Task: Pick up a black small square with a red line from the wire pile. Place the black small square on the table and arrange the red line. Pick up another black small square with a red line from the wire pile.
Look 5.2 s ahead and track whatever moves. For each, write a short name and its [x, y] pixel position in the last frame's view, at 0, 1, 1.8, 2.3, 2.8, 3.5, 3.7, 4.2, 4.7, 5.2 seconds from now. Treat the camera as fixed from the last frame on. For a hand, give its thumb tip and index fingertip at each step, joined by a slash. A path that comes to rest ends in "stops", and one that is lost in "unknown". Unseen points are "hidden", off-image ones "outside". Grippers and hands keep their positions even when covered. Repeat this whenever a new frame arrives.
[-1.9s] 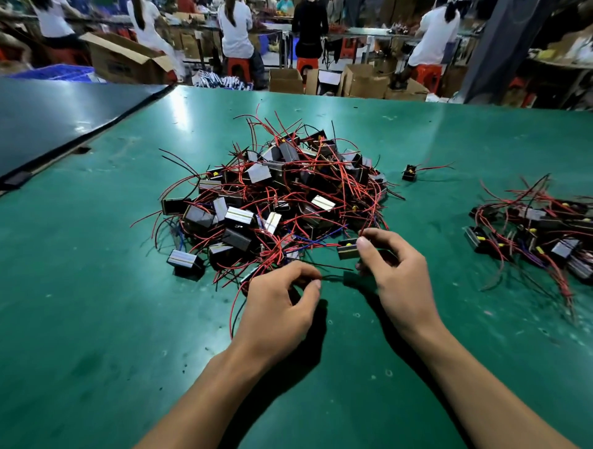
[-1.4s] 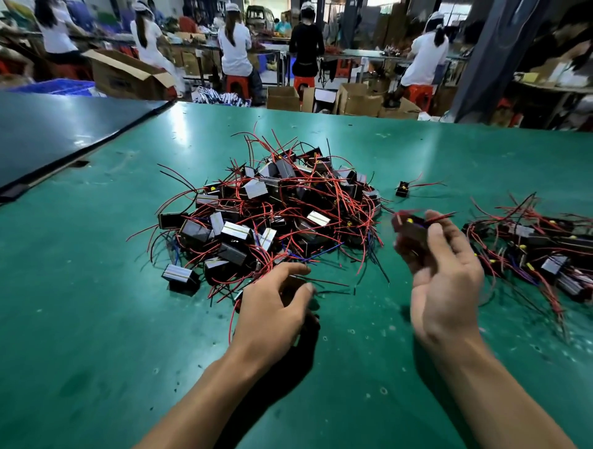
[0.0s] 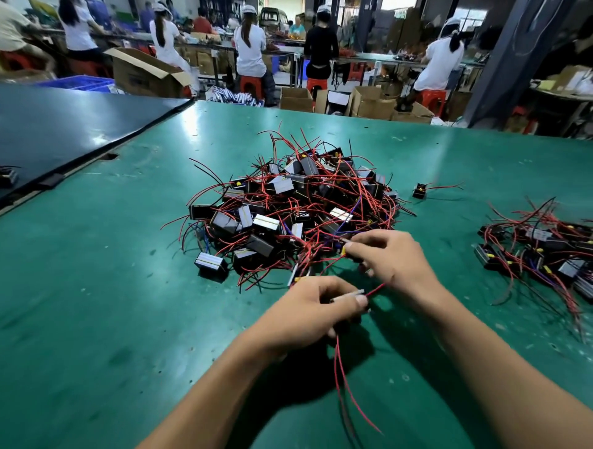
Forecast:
black small square module with red wires: [348, 301] [342, 295] [342, 300] [350, 327] [370, 324] [361, 322] [359, 321] [354, 319] [362, 333] [359, 316]
black small square module with red wires: [351, 248] [382, 276] [435, 203] [437, 280] [424, 284] [428, 296] [433, 318] stops
small silver-topped circuit board with blue wire: hidden hidden [379, 231] [393, 293] [382, 310] [354, 261] [360, 268] [359, 268] [326, 243] [333, 199]
left hand: [360, 295]/[361, 303] [358, 292]/[350, 284] [348, 290]/[336, 299] [346, 307]/[355, 284] [378, 299]/[383, 288] [346, 254]/[346, 246] [353, 260]/[356, 253] [350, 261]/[349, 256] [316, 238]/[316, 232] [332, 196]/[333, 192]
right hand: [346, 243]/[348, 245] [354, 282]/[362, 277] [431, 181]/[432, 171] [434, 267]/[429, 257] [417, 264]/[401, 247] [414, 265]/[415, 254] [413, 266]/[418, 243] [354, 306]/[356, 292] [363, 317]/[361, 313] [371, 265]/[387, 281]

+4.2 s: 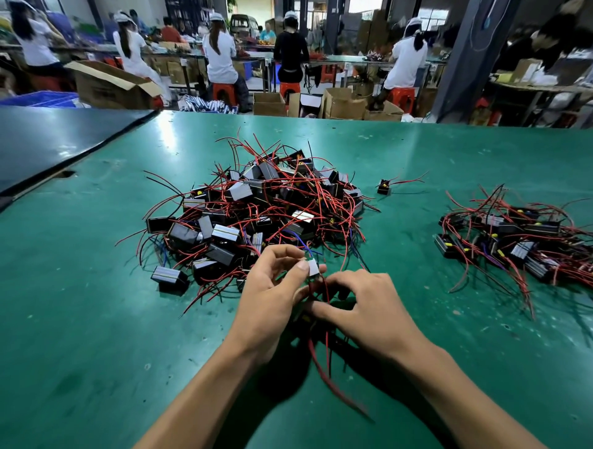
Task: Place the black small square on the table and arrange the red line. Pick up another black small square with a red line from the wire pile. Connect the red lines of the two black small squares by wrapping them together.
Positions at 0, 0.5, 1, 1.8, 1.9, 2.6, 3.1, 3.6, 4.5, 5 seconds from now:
black small square module with red wires: [310, 319] [320, 333] [314, 316] stops
small silver-topped circuit board with blue wire: [312, 268] [277, 246] [276, 201] [304, 193] [309, 194] [312, 207] [303, 221] [306, 244] [322, 256] [329, 259]
black ribbed casing: [384, 187] [384, 187] [384, 187] [376, 186] [373, 186] [382, 170] [370, 197] [332, 270] stops
left hand: [303, 261]/[301, 257] [267, 241]/[266, 236] [275, 198]/[275, 195] [294, 184]/[294, 186] [299, 186]/[297, 188] [302, 197]/[301, 201] [297, 215]/[294, 223] [306, 249]/[304, 236] [314, 257]/[313, 246] [317, 261]/[315, 251]
right hand: [308, 307]/[314, 292] [318, 316]/[320, 312] [325, 264]/[343, 278] [369, 190]/[377, 190] [369, 187]/[374, 191] [388, 170]/[376, 173] [371, 200]/[370, 191] [335, 284]/[330, 255] [327, 278]/[324, 250] [332, 278]/[328, 250]

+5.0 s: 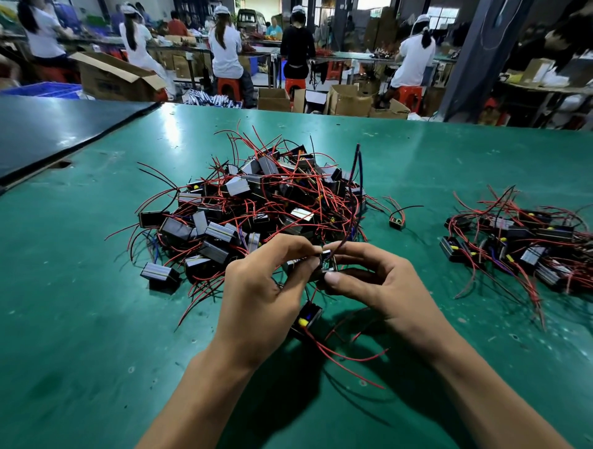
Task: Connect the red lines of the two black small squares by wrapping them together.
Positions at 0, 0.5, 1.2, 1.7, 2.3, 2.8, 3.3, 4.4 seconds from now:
black small square module with red wires: [307, 318] [307, 318] [307, 318] [307, 318] [307, 318] [307, 318] [308, 317] [317, 325]
black small square module with red wires: [393, 313] [393, 313] [393, 313] [393, 313] [393, 313] [393, 313] [393, 313] [357, 312]
black ribbed casing: [324, 268] [318, 262] [317, 263] [314, 267] [308, 270] [351, 237] [385, 255] [385, 255]
left hand: [313, 260]/[311, 249] [315, 266]/[312, 253] [320, 269]/[315, 260] [319, 274]/[315, 262] [311, 274]/[306, 258] [311, 246]/[294, 232] [304, 279]/[304, 286] [336, 329]/[319, 302]
right hand: [328, 279]/[325, 248] [329, 281]/[327, 248] [334, 263]/[336, 256] [331, 268]/[332, 267] [318, 278]/[318, 259] [366, 244]/[368, 236] [388, 246]/[402, 284] [343, 292]/[350, 280]

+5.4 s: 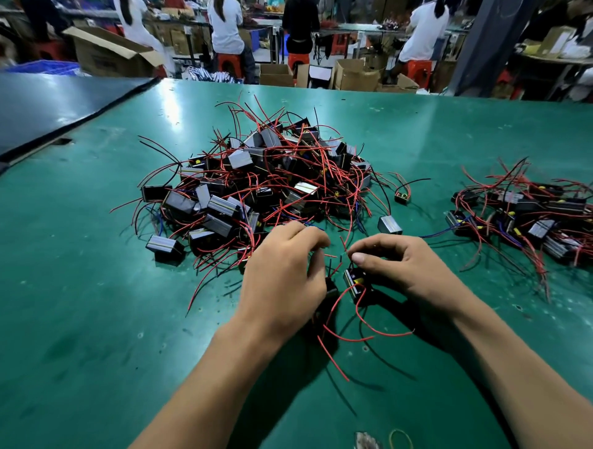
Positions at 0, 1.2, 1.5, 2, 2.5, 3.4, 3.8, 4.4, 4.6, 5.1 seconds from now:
black small square module with red wires: [327, 292] [336, 268] [332, 280] hidden hidden hidden hidden hidden hidden hidden
black small square module with red wires: [357, 282] [366, 287] [367, 289] [368, 290] [371, 292] [368, 293] [376, 296] [374, 296] stops
left hand: [321, 253]/[325, 245] [330, 254]/[330, 245] [333, 261]/[334, 246] [335, 255]/[341, 249] [344, 255]/[344, 250] [348, 259]/[343, 253] [347, 261]/[347, 256] [340, 259]/[336, 254] [341, 260]/[340, 257] [341, 261]/[343, 255]
right hand: [353, 260]/[350, 257] [351, 257]/[350, 257] [347, 263]/[345, 262] [347, 261]/[346, 259] [347, 253]/[345, 246] [344, 262]/[344, 249] [346, 254]/[352, 270] [339, 263]/[339, 249] [344, 257]/[346, 259] [347, 255]/[347, 252]

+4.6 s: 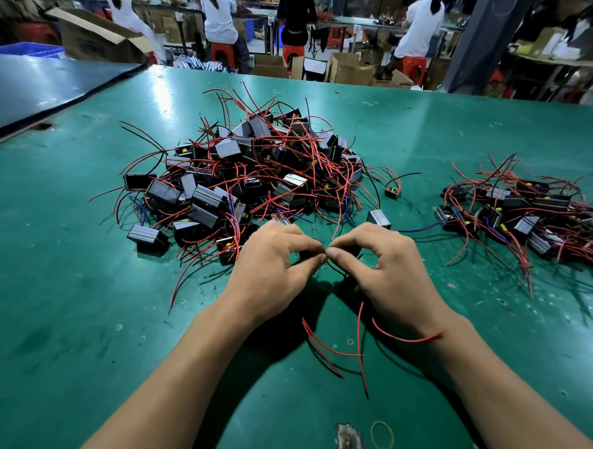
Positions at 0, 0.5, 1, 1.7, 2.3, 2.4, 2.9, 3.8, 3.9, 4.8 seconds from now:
black small square module with red wires: hidden hidden hidden hidden [306, 284] [306, 282] [306, 288] [315, 291] stops
black small square module with red wires: [357, 288] [354, 288] [356, 287] [360, 288] [361, 295] [362, 294] [366, 297] [375, 291] stops
left hand: [326, 253]/[326, 250] [326, 254]/[328, 248] [324, 252]/[325, 249] [326, 254]/[325, 251] [324, 255]/[322, 254] [315, 245]/[315, 245] [321, 262]/[320, 255] [331, 263]/[336, 262] [333, 265]/[338, 263] [334, 269]/[338, 266]
right hand: [330, 250]/[331, 252] [332, 248]/[332, 245] [330, 248]/[330, 262] [329, 249]/[332, 257] [353, 275]/[344, 251] [363, 276]/[352, 257] [356, 269]/[348, 261] [345, 270]/[341, 271] [345, 270]/[343, 271] [341, 274]/[341, 257]

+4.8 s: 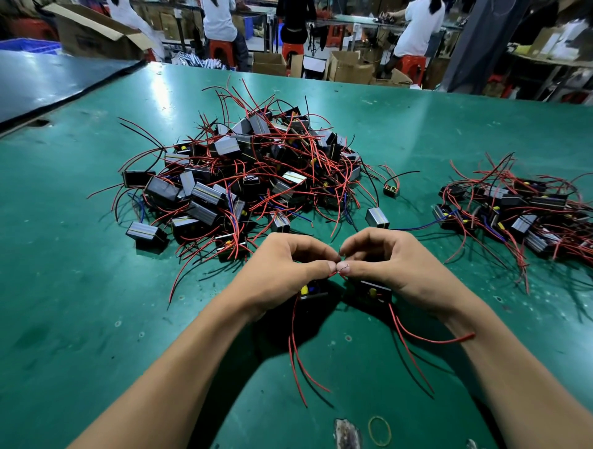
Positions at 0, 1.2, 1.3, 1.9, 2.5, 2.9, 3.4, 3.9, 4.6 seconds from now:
black small square module with red wires: [313, 292] [307, 288] [306, 287] [308, 285] [314, 286] [307, 282] [309, 287] [308, 286] [343, 269]
black small square module with red wires: [374, 292] [363, 293] [363, 294] [359, 294] [360, 303] [351, 292] [357, 301] [354, 297] [362, 291]
left hand: [333, 266]/[338, 263] [331, 255]/[332, 268] [332, 255]/[332, 267] [330, 251]/[330, 262] [335, 254]/[334, 264] [327, 248]/[330, 260] [331, 254]/[333, 264] [331, 253]/[335, 262] [325, 260]/[331, 253]
right hand: [341, 271]/[341, 255] [334, 258]/[334, 252] [333, 254]/[338, 261] [335, 261]/[328, 248] [333, 262]/[339, 268] [335, 262]/[336, 254] [334, 252]/[342, 257] [335, 252]/[337, 260] [371, 230]/[363, 222]

